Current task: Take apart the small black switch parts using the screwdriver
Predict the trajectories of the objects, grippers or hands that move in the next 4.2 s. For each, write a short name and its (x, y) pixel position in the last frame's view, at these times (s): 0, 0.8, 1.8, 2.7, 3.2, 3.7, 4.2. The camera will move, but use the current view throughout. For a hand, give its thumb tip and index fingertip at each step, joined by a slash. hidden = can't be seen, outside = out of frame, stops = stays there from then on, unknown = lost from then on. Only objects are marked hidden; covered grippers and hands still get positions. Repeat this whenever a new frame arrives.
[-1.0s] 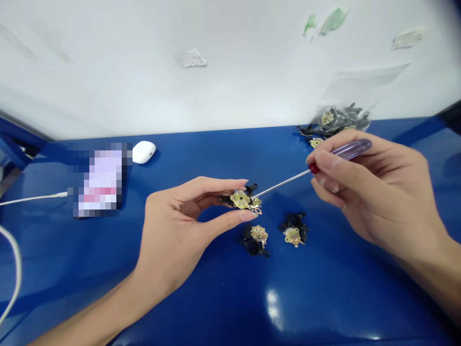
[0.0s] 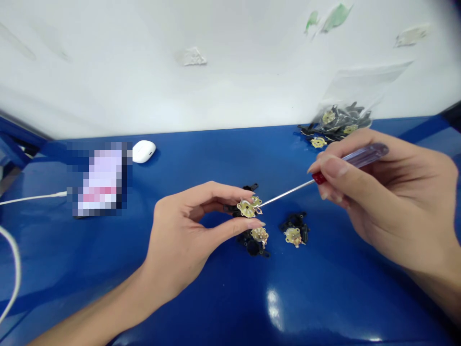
screwdriver with purple and red handle: (321, 178) (323, 194) (330, 184) (338, 182) (342, 183) (338, 187) (327, 189)
black switch part with brass plate: (242, 209) (247, 220) (247, 207) (251, 205) (250, 204) (251, 206) (245, 199)
left hand: (265, 222)/(255, 201) (267, 229)/(270, 213) (266, 216)/(265, 198) (264, 222)/(274, 189) (263, 213)/(272, 185) (262, 214)/(272, 196) (257, 206)/(265, 190)
right hand: (313, 163)/(317, 176) (306, 166)/(294, 185) (318, 158)/(310, 149) (321, 157)/(318, 152) (330, 151)/(320, 146) (325, 170)/(325, 142) (333, 162)/(319, 155)

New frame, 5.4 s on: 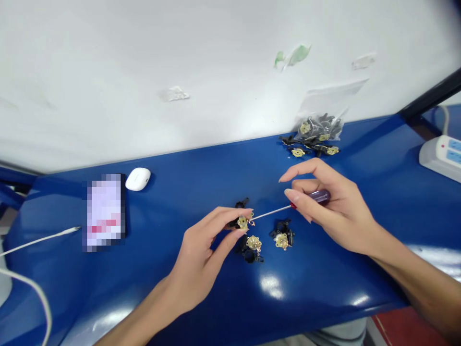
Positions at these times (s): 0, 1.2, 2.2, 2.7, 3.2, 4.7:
screwdriver with purple and red handle: (295, 205) (300, 210) (300, 205) (311, 198) (296, 226) (301, 209)
black switch part with brass plate: (238, 223) (239, 224) (239, 220) (236, 216) stops
tiny silver screw: hidden hidden hidden hidden (256, 234) (268, 210)
left hand: (242, 230)/(255, 215) (245, 232)/(257, 212) (249, 227)/(256, 212) (244, 220)/(250, 205) stops
right hand: (286, 194)/(283, 185) (292, 198)/(293, 186) (295, 194)/(289, 185) (315, 180)/(316, 187) (270, 232)/(264, 237) (288, 207)/(276, 214)

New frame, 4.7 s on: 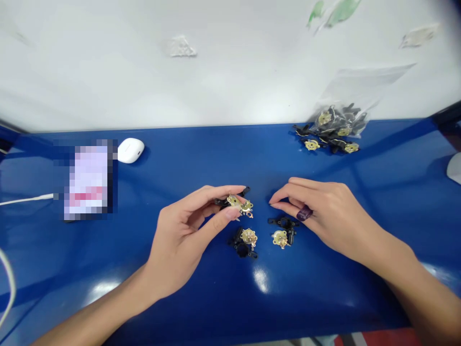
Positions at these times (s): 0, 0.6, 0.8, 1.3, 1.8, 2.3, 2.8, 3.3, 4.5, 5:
screwdriver with purple and red handle: (308, 207) (306, 212) (305, 213) (309, 209) (309, 204) (307, 205) (328, 183) (338, 190) (317, 196) (316, 207)
black switch part with brass plate: (230, 202) (231, 201) (230, 201) (230, 201) (231, 202) (231, 202) (236, 206) (242, 216) (242, 220) (243, 227)
left hand: (242, 209)/(247, 191) (242, 209)/(248, 191) (241, 208)/(247, 191) (241, 207)/(246, 191) (246, 209)/(250, 194) (245, 209)/(249, 193) (245, 215)/(253, 196) (249, 230)/(265, 203) (248, 232)/(253, 217) (247, 237)/(258, 226)
right hand: (292, 203)/(278, 209) (288, 208)/(276, 217) (291, 207)/(274, 216) (289, 205)/(280, 214) (288, 202)/(281, 208) (287, 204)/(281, 209) (302, 177)/(290, 185) (383, 165)/(335, 179) (329, 183)/(307, 187) (311, 179)/(289, 184)

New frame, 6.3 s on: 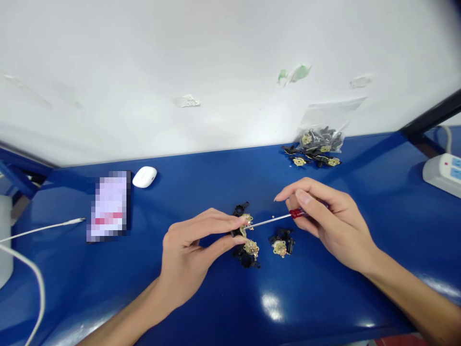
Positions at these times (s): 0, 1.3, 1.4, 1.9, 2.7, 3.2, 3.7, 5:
right hand: (293, 193)/(276, 203) (289, 201)/(280, 200) (289, 205)/(281, 198) (288, 192)/(278, 187) (293, 208)/(294, 202) (298, 200)/(289, 199) (290, 208)/(287, 199) (293, 204)/(286, 201)

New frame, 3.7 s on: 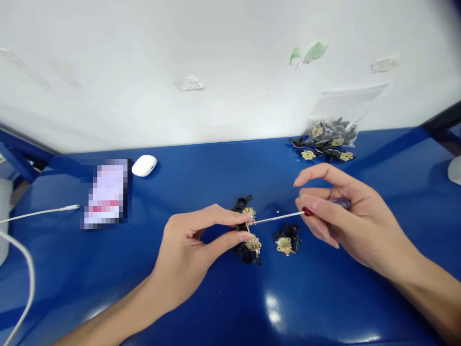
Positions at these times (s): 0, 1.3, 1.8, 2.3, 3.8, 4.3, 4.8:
screwdriver with purple and red handle: (307, 211) (307, 211) (313, 206) (347, 216) (316, 206) (312, 205) (307, 208)
tiny silver screw: hidden hidden hidden hidden (278, 198) (280, 206) (280, 211)
left hand: (249, 235)/(255, 225) (249, 235)/(255, 223) (249, 232)/(252, 214) (254, 240)/(258, 224) stops
right hand: (299, 197)/(295, 189) (302, 193)/(293, 191) (307, 189)/(304, 194) (314, 222)/(294, 221) (285, 203)/(279, 200) (288, 206)/(284, 208) (284, 210)/(282, 213)

